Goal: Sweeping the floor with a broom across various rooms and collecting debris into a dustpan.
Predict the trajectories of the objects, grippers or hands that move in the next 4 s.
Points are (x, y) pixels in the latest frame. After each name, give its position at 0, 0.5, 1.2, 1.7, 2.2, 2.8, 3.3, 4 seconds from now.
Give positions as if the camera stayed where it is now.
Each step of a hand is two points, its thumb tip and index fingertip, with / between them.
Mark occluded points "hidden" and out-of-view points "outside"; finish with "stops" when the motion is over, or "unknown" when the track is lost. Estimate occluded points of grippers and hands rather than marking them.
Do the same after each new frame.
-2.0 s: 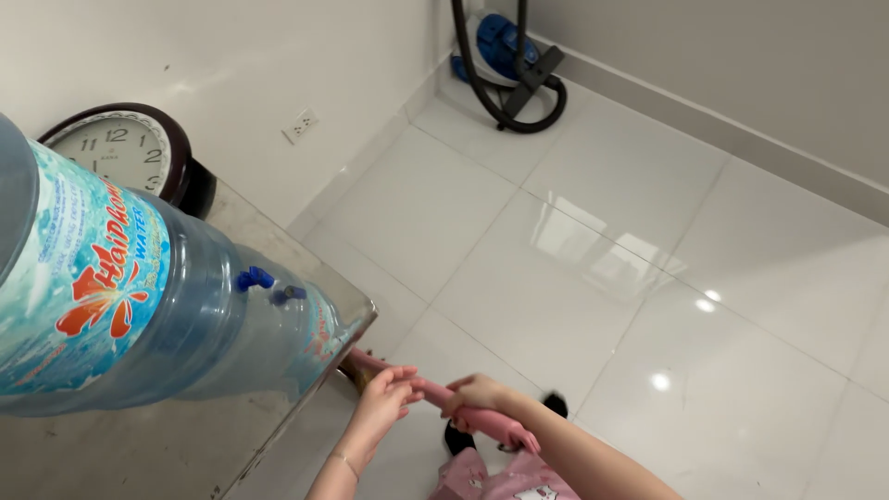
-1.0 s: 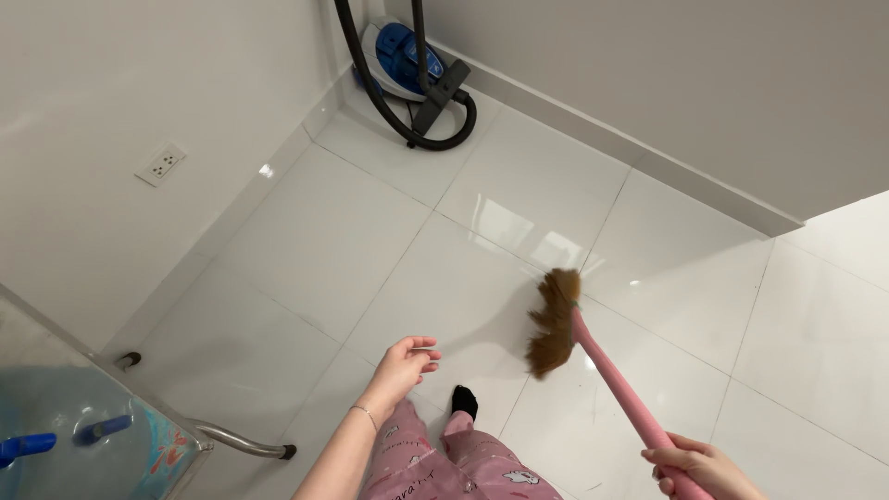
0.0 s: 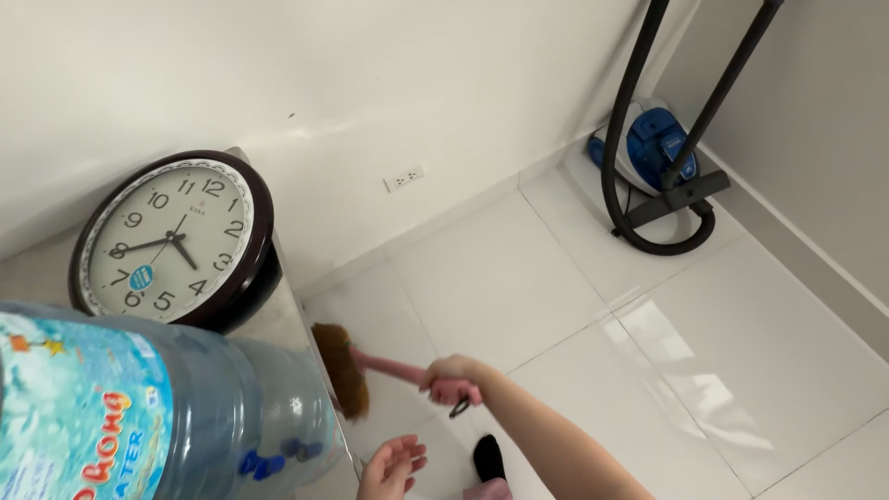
pink-handled straw broom: (389, 368) (557, 293) (811, 488) (656, 293) outside outside outside outside
left hand: (409, 453)/(418, 440) (458, 415)/(473, 406) (567, 413)/(585, 409) (575, 379)/(582, 374) (737, 370)/(746, 370) (737, 295)/(746, 301) (769, 236)/(772, 248) outside
right hand: (422, 392)/(437, 391) (597, 346)/(609, 359) outside (699, 352)/(696, 357) outside outside outside outside

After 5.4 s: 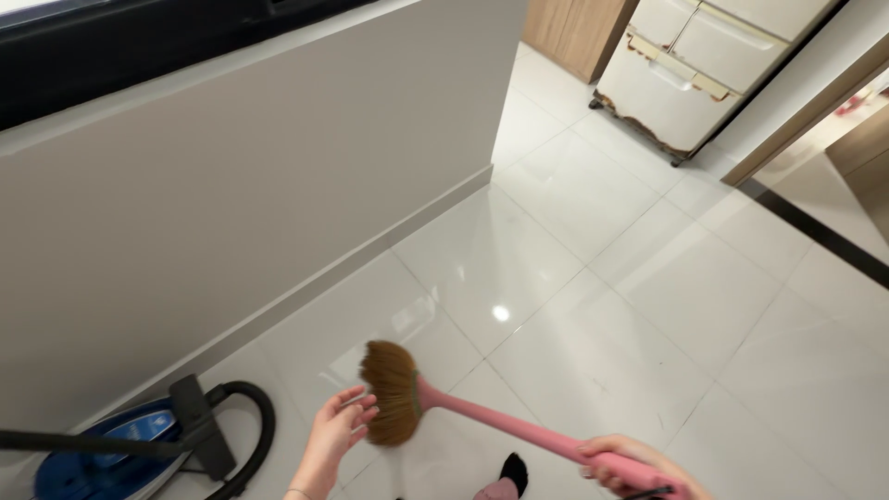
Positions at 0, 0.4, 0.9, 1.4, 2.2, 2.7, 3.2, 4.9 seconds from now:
pink-handled straw broom: (486, 415) (628, 337) (684, 460) (699, 375) (716, 278) (848, 375) outside hidden
left hand: (356, 408)/(364, 389) (435, 390)/(439, 371) (491, 387)/(495, 379) (530, 424)/(543, 422) (589, 360)/(589, 354) (675, 340)/(670, 339) (732, 339)/(733, 341) outside
right hand: (575, 447)/(585, 458) (697, 386)/(690, 384) outside unknown

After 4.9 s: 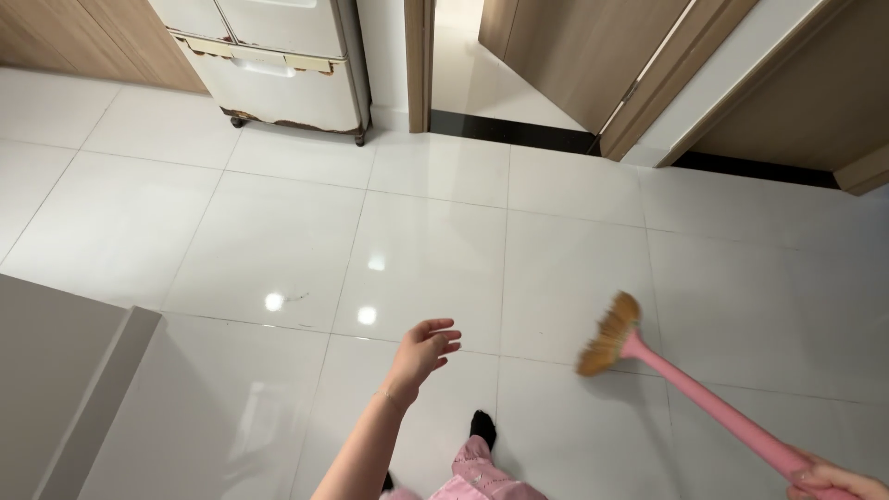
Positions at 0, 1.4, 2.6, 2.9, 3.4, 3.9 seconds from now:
pink-handled straw broom: hidden (278, 267) (189, 129) (202, 144) (219, 330) (147, 231)
left hand: (439, 339)/(449, 325) (276, 325)/(278, 311) (217, 288)/(214, 293) (225, 318)/(221, 320) (265, 383)/(258, 383) (181, 313)/(182, 319)

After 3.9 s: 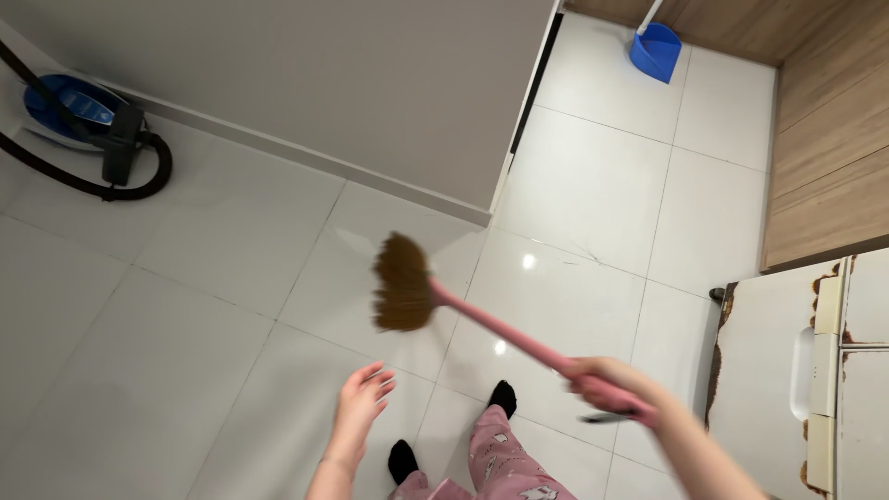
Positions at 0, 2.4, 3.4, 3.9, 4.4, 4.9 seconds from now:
pink-handled straw broom: (493, 325) (607, 452) (704, 160) (763, 233) (750, 446) (720, 333)
left hand: (377, 381)/(383, 366) (478, 284)/(502, 286) (535, 168)/(550, 164) (596, 163)/(609, 169) (687, 163)/(698, 183) (635, 114)/(643, 131)
right hand: (563, 366)/(557, 366) outside (753, 179)/(759, 188) (873, 345)/(874, 365) outside (669, 320)/(683, 328)

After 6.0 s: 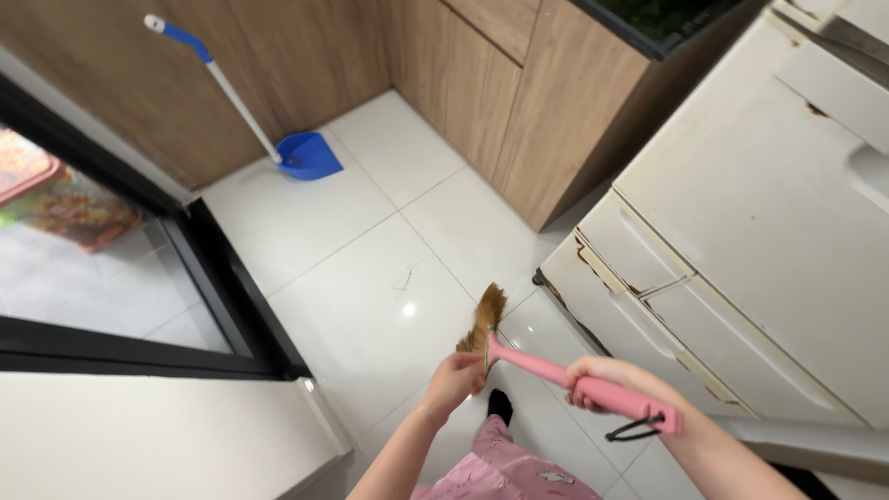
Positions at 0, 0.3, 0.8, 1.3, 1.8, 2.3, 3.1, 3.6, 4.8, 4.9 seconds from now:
pink-handled straw broom: (535, 365) (518, 321) (391, 323) (450, 176) (412, 128) (279, 208) (276, 94) (189, 100) outside outside
left hand: (468, 380)/(462, 378) (479, 347)/(481, 339) (390, 344)/(390, 333) (386, 266)/(386, 259) (366, 258)/(369, 252) (279, 269)/(287, 262) (212, 189)/(220, 182) (160, 185)/(174, 184) (143, 55)/(168, 71) (154, 49)/(165, 66)
right hand: (567, 389)/(567, 394) (568, 354)/(542, 336) (449, 310)/(422, 318) (506, 151)/(501, 164) (482, 84)/(461, 101) (325, 202)/(328, 207) (329, 76)/(323, 94) (215, 110)/(224, 112) (312, 8)/(319, 18) outside/(324, 5)

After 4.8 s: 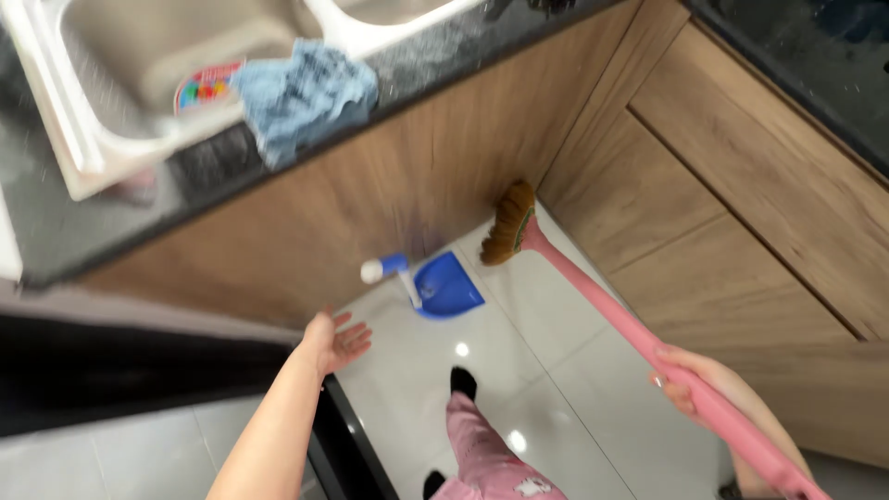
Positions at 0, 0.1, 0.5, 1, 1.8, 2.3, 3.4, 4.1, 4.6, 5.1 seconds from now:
pink-handled straw broom: (590, 289) (583, 248) (570, 246) (582, 348) (564, 411) (708, 452) outside outside outside outside
blue long-handled dustpan: (440, 286) (440, 286) (439, 287) (427, 310) (375, 364) (415, 382) (442, 412) (420, 424) (403, 437) (411, 432)
left hand: (328, 306)/(352, 315) (338, 288)/(348, 306) (382, 256)/(395, 263) (395, 326)/(383, 336) (364, 460)/(360, 463) (416, 492)/(411, 481) (467, 464)/(464, 457) outside (384, 496)/(383, 497) outside
right hand: (654, 349)/(658, 361) (634, 287)/(635, 297) (606, 282)/(605, 287) (615, 434)/(621, 448) (612, 491)/outside outside outside outside outside outside

